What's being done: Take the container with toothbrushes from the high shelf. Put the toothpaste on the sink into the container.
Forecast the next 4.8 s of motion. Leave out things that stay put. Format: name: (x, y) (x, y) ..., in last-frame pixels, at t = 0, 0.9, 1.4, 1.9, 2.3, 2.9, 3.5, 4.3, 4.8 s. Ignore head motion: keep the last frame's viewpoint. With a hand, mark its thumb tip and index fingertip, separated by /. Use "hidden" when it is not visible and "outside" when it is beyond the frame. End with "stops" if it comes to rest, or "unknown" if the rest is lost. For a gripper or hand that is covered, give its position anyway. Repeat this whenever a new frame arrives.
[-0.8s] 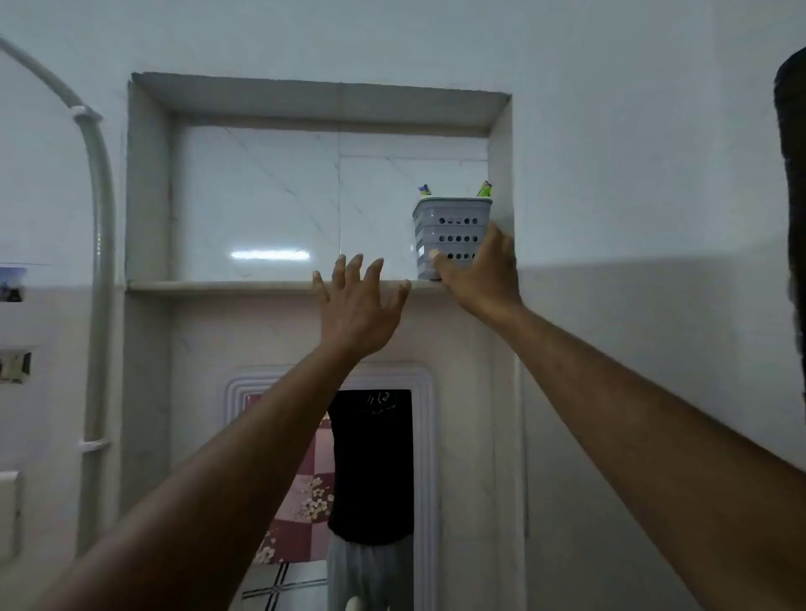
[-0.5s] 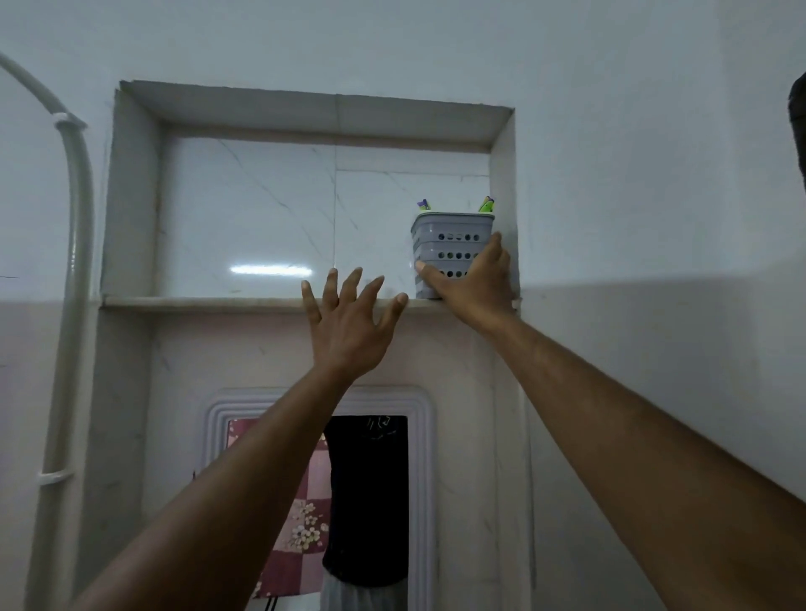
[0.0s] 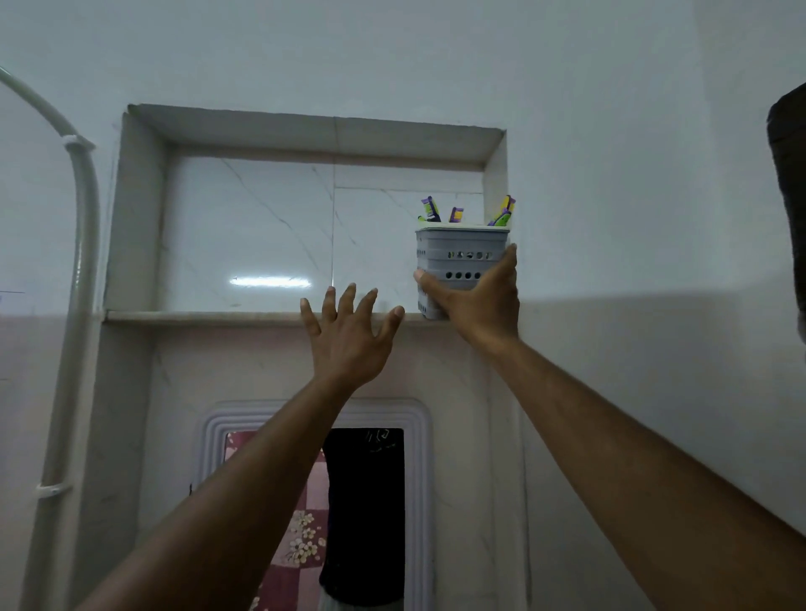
gray perforated toothbrush holder: (462, 268) (499, 523) outside outside outside outside outside outside outside
left hand: (399, 307)/(374, 288) (395, 535)/(374, 496) outside outside outside outside outside outside outside
right hand: (416, 273)/(503, 245) (453, 554)/(536, 490) outside outside outside outside outside outside outside

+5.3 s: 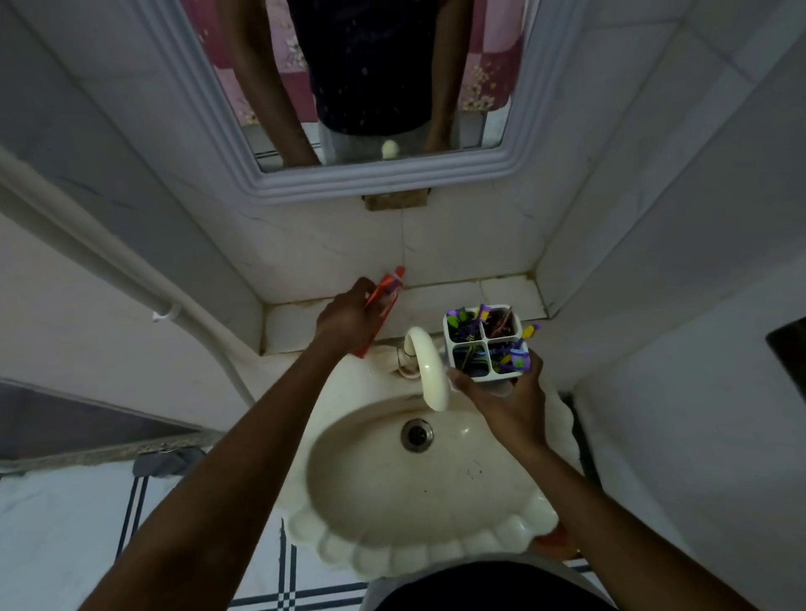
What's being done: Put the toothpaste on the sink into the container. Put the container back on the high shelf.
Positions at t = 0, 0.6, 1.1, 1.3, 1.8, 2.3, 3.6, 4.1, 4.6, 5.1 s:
gray perforated toothbrush holder: (485, 345) (471, 341) (471, 342) (470, 340) (478, 323) (529, 206) hidden hidden hidden hidden
red and blue toothpaste tube with white cap: (500, 324) (492, 324) (494, 322) (495, 319) (503, 289) (586, 121) hidden hidden hidden hidden
orange-red toothpaste tube with red cap: (379, 309) (443, 327) (466, 341) (469, 350) (468, 300) (528, 125) hidden hidden hidden hidden
left hand: (385, 297)/(375, 294) (418, 318)/(420, 308) (447, 314)/(447, 308) (448, 316)/(450, 314) (428, 291)/(415, 277) (436, 179)/(410, 151) unknown
right hand: (452, 375)/(511, 343) (437, 372)/(493, 349) (438, 376)/(501, 340) (435, 378)/(502, 334) (445, 339)/(506, 301) (491, 198)/(575, 154) unknown

